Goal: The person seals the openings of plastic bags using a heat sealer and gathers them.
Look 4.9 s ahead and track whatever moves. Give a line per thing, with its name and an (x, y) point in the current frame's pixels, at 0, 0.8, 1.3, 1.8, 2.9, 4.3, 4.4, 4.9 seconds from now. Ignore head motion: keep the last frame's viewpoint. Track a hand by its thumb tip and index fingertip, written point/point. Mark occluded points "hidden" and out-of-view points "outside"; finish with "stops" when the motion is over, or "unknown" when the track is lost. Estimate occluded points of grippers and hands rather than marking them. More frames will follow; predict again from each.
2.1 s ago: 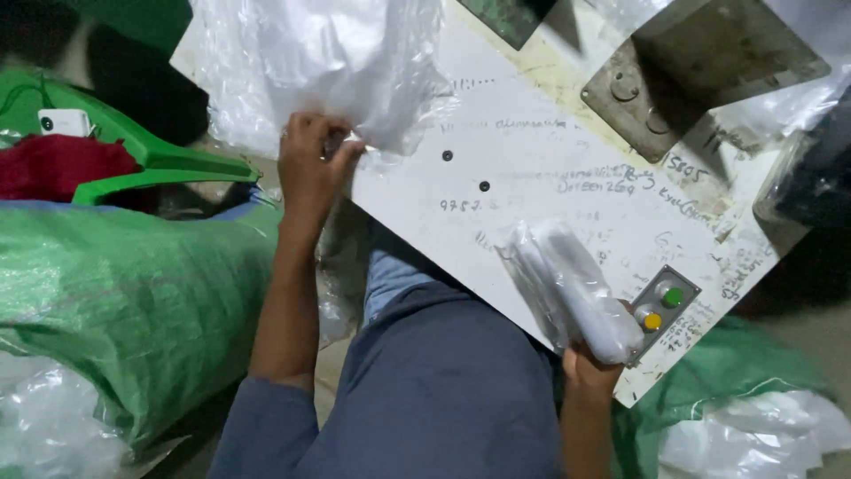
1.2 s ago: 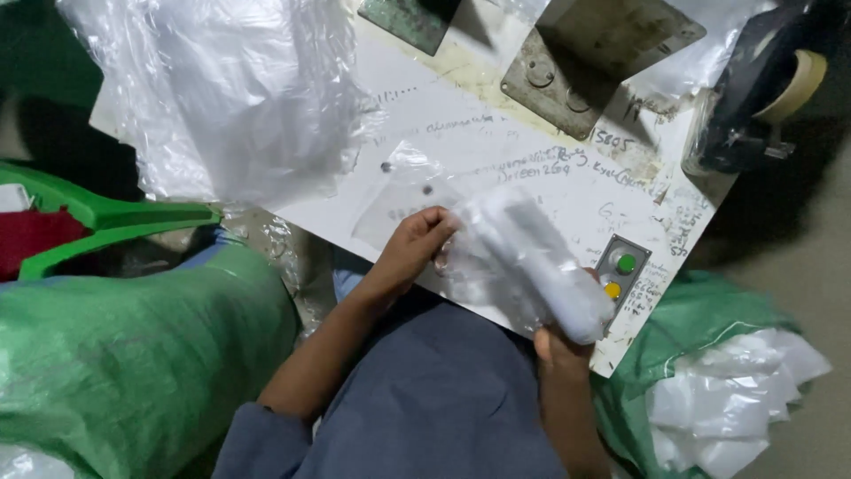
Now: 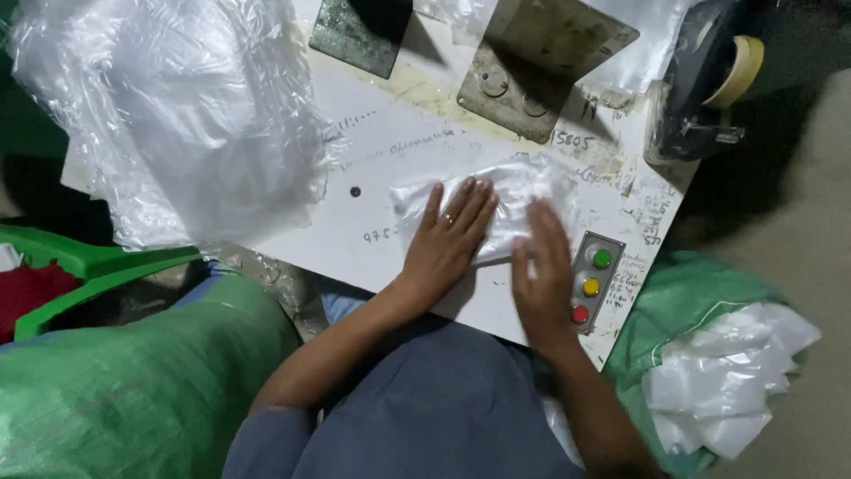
folded bundle of plastic bags: (479, 213) (479, 273) (486, 282) (488, 284) (466, 227) (720, 387) (738, 363) hidden
clear plastic wrapper bag: (489, 210) (479, 273) (486, 282) (488, 284) (466, 227) (720, 387) (738, 363) hidden
left hand: (483, 232)/(498, 197) (478, 237)/(471, 224) (497, 246)/(497, 227) (488, 247)/(483, 237) (504, 288)/(495, 290) (479, 252)/(480, 243) stops
right hand: (517, 241)/(528, 203) (504, 248)/(535, 192) (504, 257)/(515, 228) (510, 251)/(512, 235) (528, 269)/(521, 277) (668, 367)/(677, 364) (706, 355)/(698, 360) (837, 265)/(809, 267)

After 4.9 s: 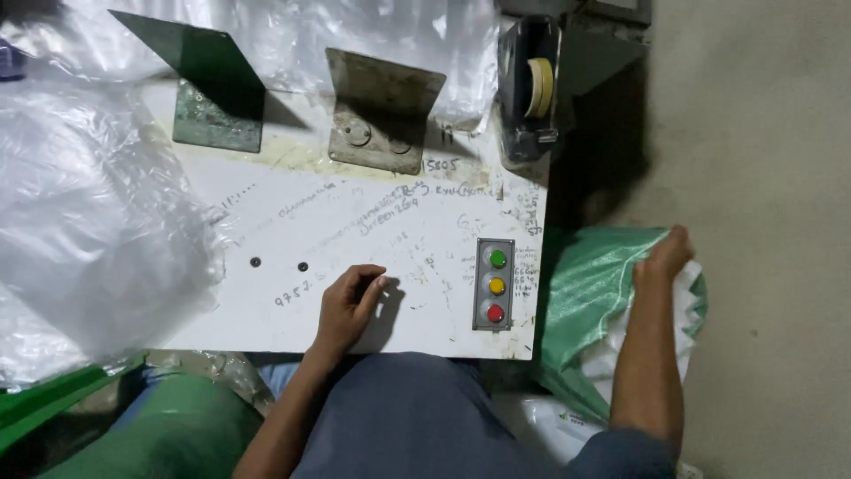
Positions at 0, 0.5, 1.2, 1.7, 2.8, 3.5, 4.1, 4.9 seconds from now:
stack of translucent plastic bags: hidden hidden (419, 39) (419, 39) (419, 39) (573, 31) (384, 355) (417, 358)
stack of translucent plastic bags: hidden hidden (182, 27) (182, 27) (182, 27) (157, 64) (312, 199) (315, 228)
left hand: (384, 283)/(382, 277) (385, 286)/(386, 277) (353, 234)/(352, 220) (364, 224)/(349, 188) outside/(115, 22) (128, 72)/(125, 58) (329, 276)/(262, 219) (373, 379)/(358, 358)

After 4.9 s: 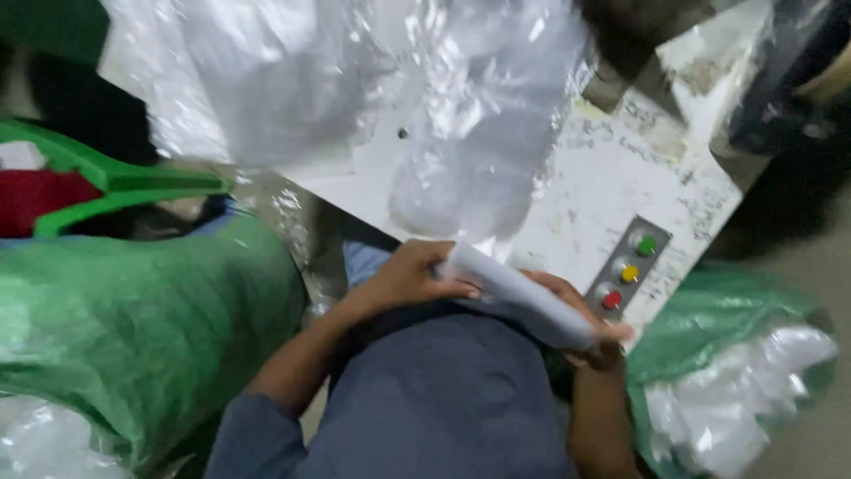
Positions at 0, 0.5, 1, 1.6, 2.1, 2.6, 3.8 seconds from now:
stack of translucent plastic bags: (521, 295) (512, 235) (530, 258) (582, 250) (568, 249) (577, 253) (559, 256)
clear plastic wrapper bag: hidden hidden hidden (254, 49) (258, 45) (283, 61) (325, 107)
left hand: (473, 294)/(463, 268) (486, 260)/(495, 245) (505, 272)/(506, 215) (314, 143)/(293, 133) (300, 135)/(287, 132) (327, 146)/(321, 142) (350, 170)/(352, 171)
right hand: (590, 325)/(536, 284) (523, 303)/(525, 278) (540, 302)/(552, 293) (557, 271)/(603, 244) (556, 265)/(605, 227) (558, 268)/(590, 246) (538, 272)/(566, 243)

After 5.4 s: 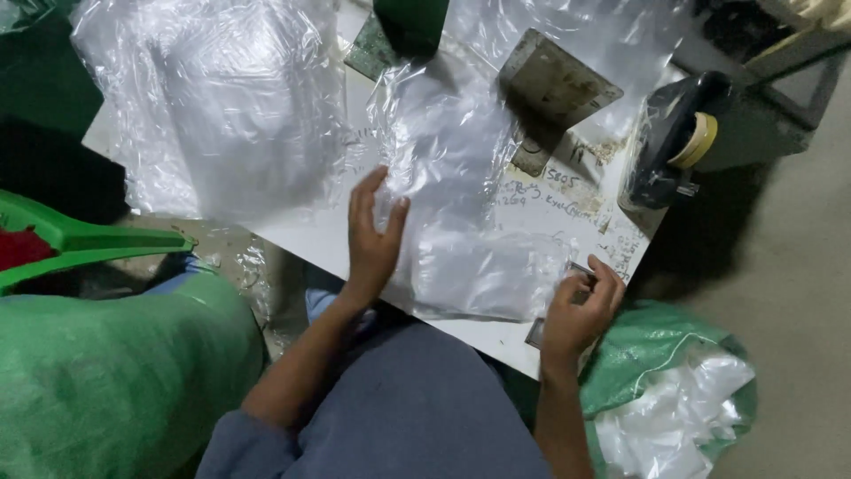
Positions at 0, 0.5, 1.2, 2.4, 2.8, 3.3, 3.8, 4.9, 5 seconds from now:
stack of translucent plastic bags: (485, 275) (485, 275) (485, 275) (485, 275) (485, 275) (466, 233) (490, 233) (489, 255) (486, 255)
stack of translucent plastic bags: (443, 153) (449, 153) (490, 244) (526, 230) (530, 238) (530, 217) (492, 229) (502, 247) (498, 247)
clear plastic wrapper bag: (499, 275) (499, 275) (499, 275) (499, 275) (499, 275) (480, 231) (498, 225) (483, 254) (481, 253)
left hand: (409, 205)/(392, 184) (462, 161)/(424, 169) (457, 274)/(464, 240) (484, 255)/(458, 210) (484, 284)/(462, 243) (452, 245)/(449, 231) (476, 236)/(476, 197) (315, 212)/(299, 203) (290, 198)/(268, 192)
right hand: (565, 277)/(583, 259) (498, 169)/(529, 164) (522, 313)/(521, 270) (498, 280)/(510, 262) (532, 270)/(548, 255) (536, 249)/(560, 232) (489, 225)/(504, 197) (527, 256)/(534, 249) (525, 263)/(527, 256)

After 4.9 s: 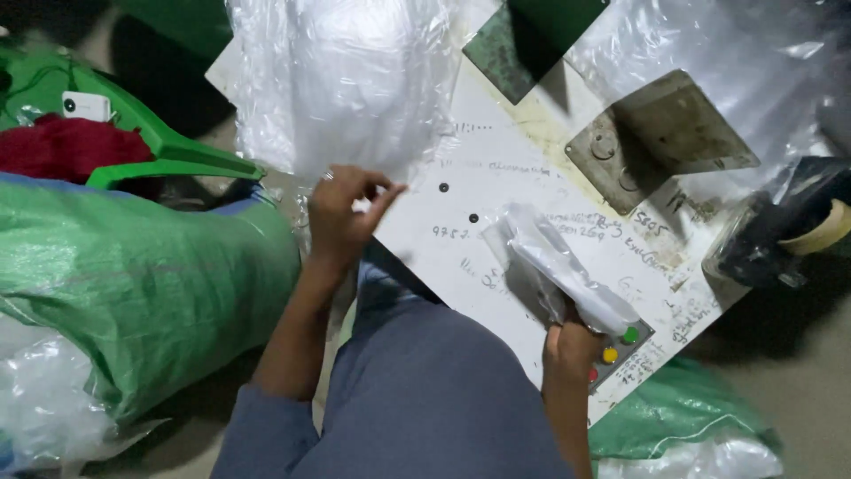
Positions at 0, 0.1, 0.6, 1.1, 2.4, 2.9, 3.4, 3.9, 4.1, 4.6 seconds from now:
stack of translucent plastic bags: (552, 277) (548, 275) (553, 281) (579, 293) (575, 237) (563, 263) (562, 257) (528, 276) (523, 262) (528, 299)
stack of translucent plastic bags: (565, 270) (561, 269) (563, 277) (583, 290) (560, 235) (554, 261) (553, 255) (519, 275) (516, 262) (522, 299)
clear plastic wrapper bag: (548, 277) (546, 275) (551, 281) (580, 293) hidden hidden hidden hidden hidden hidden
clear plastic wrapper bag: (366, 93) (359, 92) (431, 119) (496, 140) (575, 221) (570, 266) (562, 257) (528, 276) (523, 262) (528, 299)
left hand: (406, 204)/(393, 192) (380, 177)/(361, 165) (416, 171)/(408, 166) (516, 172)/(493, 161) (618, 316)/(629, 305) (604, 296)/(624, 281) (563, 244)/(590, 218) (552, 247)/(553, 237) (552, 232)/(564, 222) (552, 270)/(557, 250)
right hand: (590, 289)/(598, 282) (585, 295)/(588, 286) (554, 325)/(553, 333) (560, 310)/(555, 315) (588, 299)/(581, 290) (603, 270)/(614, 256) (546, 277)/(565, 267) (544, 277)/(596, 249) (510, 283)/(530, 262) (567, 286)/(573, 279)

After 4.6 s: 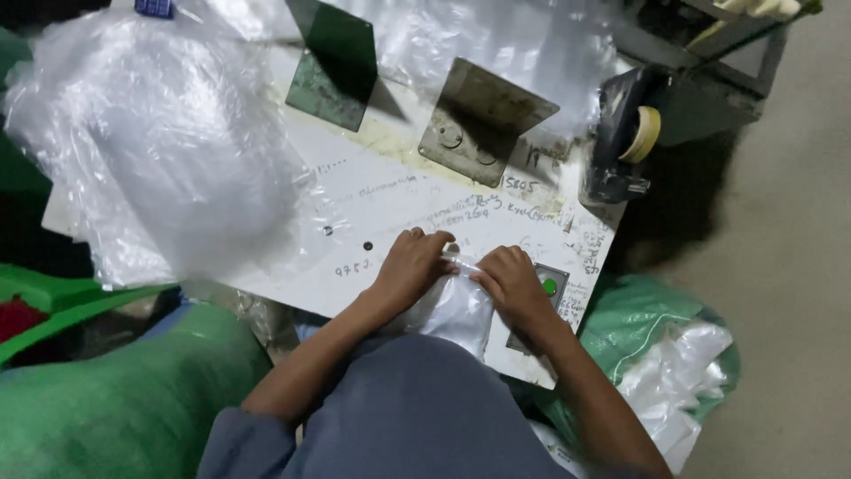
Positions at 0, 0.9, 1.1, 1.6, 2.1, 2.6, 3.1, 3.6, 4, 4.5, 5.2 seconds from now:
stack of translucent plastic bags: (445, 303) (424, 241) (428, 239) (438, 245) (457, 289) (817, 371) (680, 381) hidden hidden hidden hidden
stack of translucent plastic bags: (445, 303) (424, 241) (428, 239) (438, 245) (457, 289) (817, 371) (680, 381) hidden hidden hidden hidden
clear plastic wrapper bag: (445, 303) (424, 241) (428, 239) (438, 245) (457, 289) (817, 371) (680, 381) hidden hidden hidden hidden
stack of translucent plastic bags: hidden hidden hidden hidden hidden hidden hidden (509, 31) (509, 31) (509, 31) (626, 76)
left hand: (453, 269)/(449, 249) (447, 293)/(436, 299) (448, 293)/(437, 299) (461, 276)/(452, 282) (445, 262)/(443, 241) (439, 260)/(445, 249) (438, 259)/(440, 252) (417, 233)/(405, 197) (422, 231)/(409, 194) (204, 8)/(256, 30) outside
right hand: (471, 277)/(477, 267) (640, 171)/(633, 192) (612, 218)/(613, 237) (481, 266)/(480, 293) (454, 253)/(482, 263) (784, 384)/(781, 398) (657, 317)/(669, 309) (418, 224)/(437, 193) (420, 224)/(439, 195) (591, 154)/(577, 151) (617, 95)/(633, 97)

